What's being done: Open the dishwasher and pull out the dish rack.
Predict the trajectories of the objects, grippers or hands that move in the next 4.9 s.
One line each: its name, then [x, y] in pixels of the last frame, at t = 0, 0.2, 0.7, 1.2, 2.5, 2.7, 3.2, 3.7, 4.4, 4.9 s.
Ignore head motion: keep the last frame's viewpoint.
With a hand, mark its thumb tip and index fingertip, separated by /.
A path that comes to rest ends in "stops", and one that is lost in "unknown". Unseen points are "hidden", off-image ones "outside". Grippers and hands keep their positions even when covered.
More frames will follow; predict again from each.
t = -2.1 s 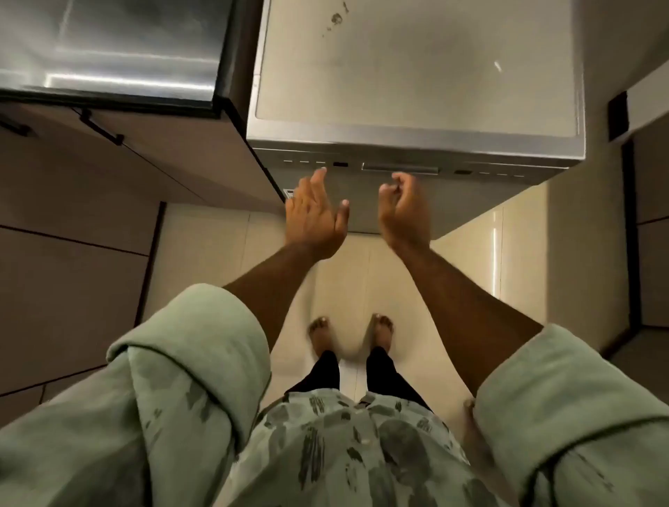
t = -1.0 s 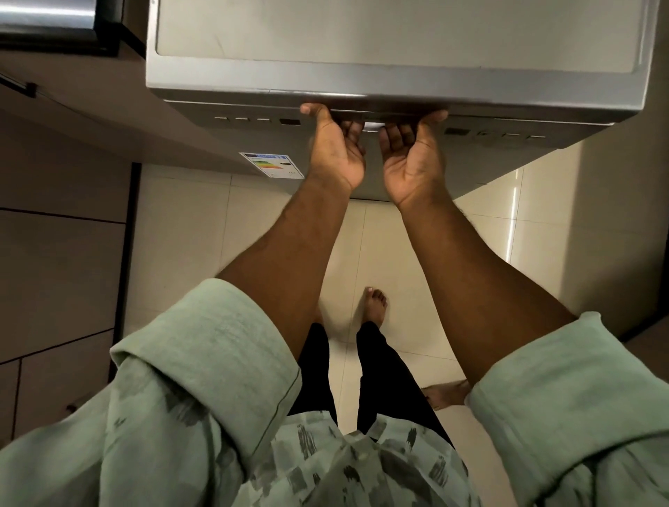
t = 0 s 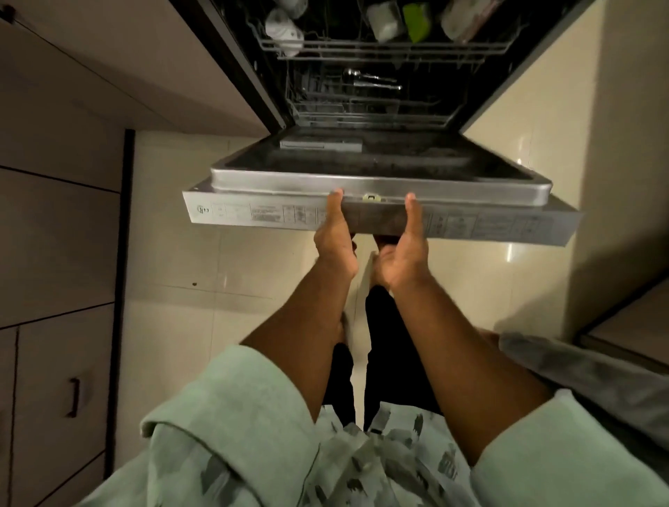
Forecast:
stainless steel dishwasher door: [376, 176] [375, 185] [374, 216] [371, 230] [367, 227] stops
wire dish rack with plates: [371, 96] [371, 96] [371, 96] [371, 96] [371, 96] [371, 96] [371, 96] [371, 96] [371, 96] [376, 81]
left hand: [347, 188]/[350, 205] [349, 211]/[354, 224] [344, 275]/[347, 274] [344, 306]/[346, 302] [348, 318]/[342, 290] [344, 315]/[343, 289] [347, 313]/[341, 289] [339, 263]/[329, 235] [366, 137]/[357, 98] [364, 118]/[362, 86]
right hand: [404, 193]/[400, 202] [401, 219]/[400, 221] [389, 283]/[387, 276] [379, 313]/[382, 309] [376, 328]/[382, 297] [379, 328]/[381, 297] [387, 323]/[388, 296] [383, 278]/[397, 245] [393, 142]/[411, 104] [389, 125]/[397, 91]

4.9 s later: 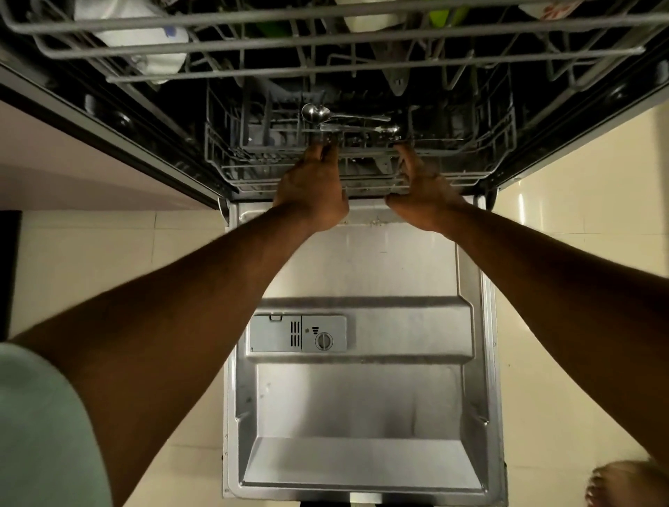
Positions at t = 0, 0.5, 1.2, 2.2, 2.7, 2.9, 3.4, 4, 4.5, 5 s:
wire dish rack with plates: [358, 125] [355, 130] [361, 228] [363, 318] [365, 376] stops
wire dish rack with cups and bowls: [350, 31] [350, 31] [350, 31] [350, 31] [350, 31] [350, 31] outside outside [369, 65] [371, 86]
left hand: [343, 190]/[333, 135] [343, 260]/[333, 213] [344, 413]/[334, 366] outside/[338, 486] [345, 406]/[304, 342] [331, 261]/[273, 175] [314, 69]/outside [325, 209]/[273, 137] [315, 391]/[275, 297] [326, 449]/[284, 336]
right hand: [389, 199]/[397, 140] [393, 266]/[402, 208] [391, 413]/[400, 366] outside/[400, 496] [396, 392]/[395, 347] [426, 244]/[447, 145] [437, 164]/outside [451, 262]/[482, 115] [474, 461]/[478, 307] outside/[484, 352]

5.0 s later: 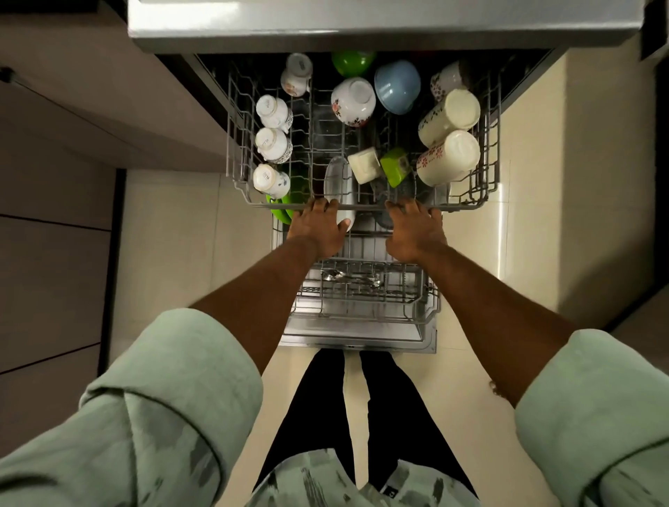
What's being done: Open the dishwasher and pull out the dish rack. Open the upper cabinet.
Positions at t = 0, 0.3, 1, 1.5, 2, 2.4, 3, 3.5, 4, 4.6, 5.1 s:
wire dish rack with cups and bowls: [363, 125] [363, 129] [366, 135] [364, 155] [362, 172] [362, 189] [361, 192] [368, 201] stops
left hand: [347, 218]/[334, 198] [348, 223]/[335, 203] [350, 236]/[339, 219] [342, 266]/[335, 247] [337, 287]/[333, 275] [336, 312]/[335, 305] [330, 320]/[336, 306] [339, 314]/[329, 290] [274, 293]/[252, 260] outside unknown
right hand: [390, 239]/[389, 199] [389, 237]/[391, 201] [394, 247]/[394, 215] [397, 257]/[387, 247] [392, 285]/[380, 278] [395, 310]/[383, 304] [400, 318]/[385, 306] [382, 332]/[391, 284] [335, 306]/[339, 236] [9, 287]/outside unknown

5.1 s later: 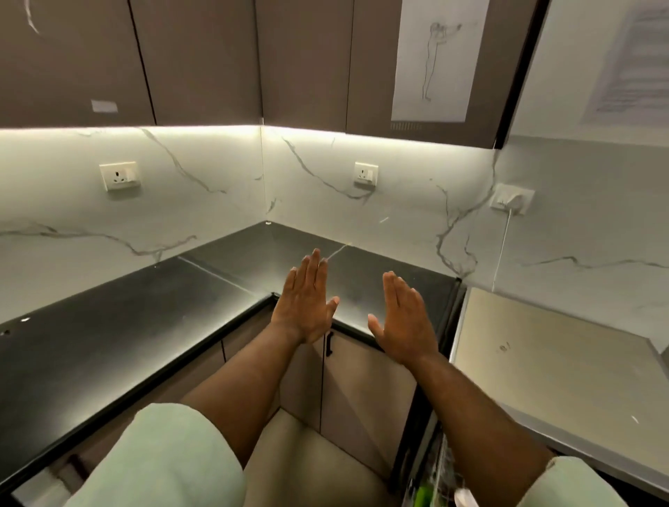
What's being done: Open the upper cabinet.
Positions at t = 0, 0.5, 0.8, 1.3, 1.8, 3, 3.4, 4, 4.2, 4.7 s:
brown cabinet door with a drawing: [434, 68] [434, 68] [434, 68] [434, 68] [437, 36] [408, 26] [428, 10] [522, 20] [565, 29] [590, 51]
left hand: [336, 291]/[320, 252] [341, 205]/[324, 177] [347, 175]/[334, 150] [354, 147]/[343, 133] [353, 128]/[347, 129] [339, 121]/[355, 123] [365, 129]/[383, 134] [474, 143]/[483, 122] [507, 152]/[514, 125] [520, 147]/[525, 121]
right hand: [369, 311]/[389, 270] [365, 225]/[384, 196] [372, 183]/[391, 159] [370, 149]/[388, 140] [394, 134]/[400, 137] [363, 123]/[393, 114] [355, 119]/[391, 92] [467, 132]/[492, 112] [527, 138]/[524, 146] [556, 140]/[541, 156]

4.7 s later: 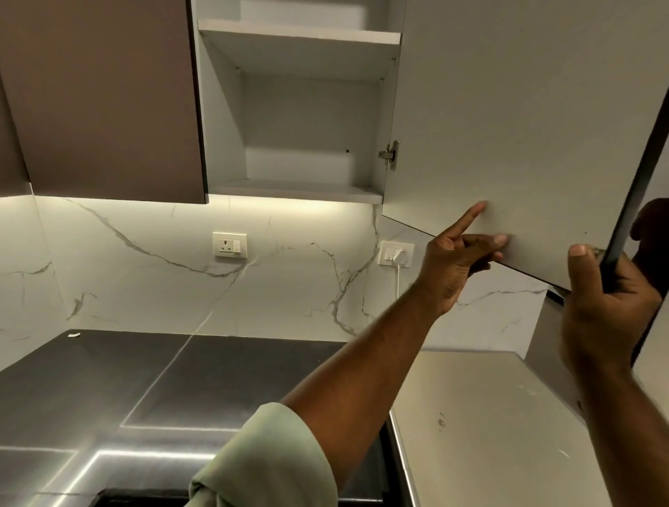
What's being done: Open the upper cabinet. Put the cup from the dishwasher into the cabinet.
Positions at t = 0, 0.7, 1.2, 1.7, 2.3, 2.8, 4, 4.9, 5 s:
brown cabinet door with a drawing: [523, 125] hidden hidden hidden hidden hidden hidden [448, 140] [448, 140]
small white cup with blue motif: hidden outside outside outside outside outside outside [290, 274] [292, 247]
small white cup with dark pattern: hidden outside outside outside outside outside outside [251, 270] [256, 243]
left hand: [507, 242]/[485, 203] [464, 450]/[452, 400] outside outside outside outside outside [247, 253]/[253, 239] [250, 228]/[257, 216]
right hand: [583, 242]/[567, 264] [470, 457]/[486, 429] outside outside outside outside outside [279, 271]/[298, 255] [281, 246]/[299, 231]

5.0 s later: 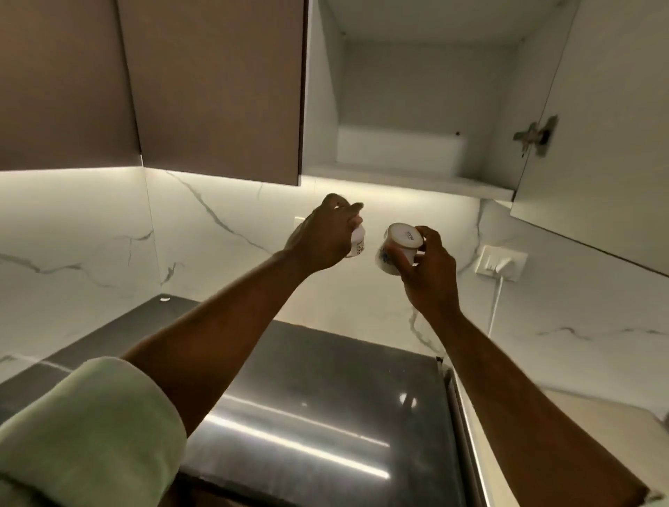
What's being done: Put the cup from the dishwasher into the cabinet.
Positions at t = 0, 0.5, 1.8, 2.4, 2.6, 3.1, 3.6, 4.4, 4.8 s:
small white cup with blue motif: [399, 248] [396, 152] [391, 159] [394, 157] [394, 157] [394, 157] hidden hidden hidden
small white cup with dark pattern: [353, 238] [363, 157] [368, 161] [368, 154] [368, 154] [368, 154] hidden hidden hidden
left hand: [351, 220]/[359, 206] [364, 135]/[364, 139] [369, 145]/[369, 138] [379, 162]/[370, 143] [387, 188]/[377, 164] [392, 310]/[384, 274] outside outside outside
right hand: [387, 245]/[409, 229] [390, 143]/[407, 137] [384, 152]/[404, 151] [395, 174]/[417, 153] [399, 190]/[419, 164] [402, 315]/[428, 282] outside outside outside

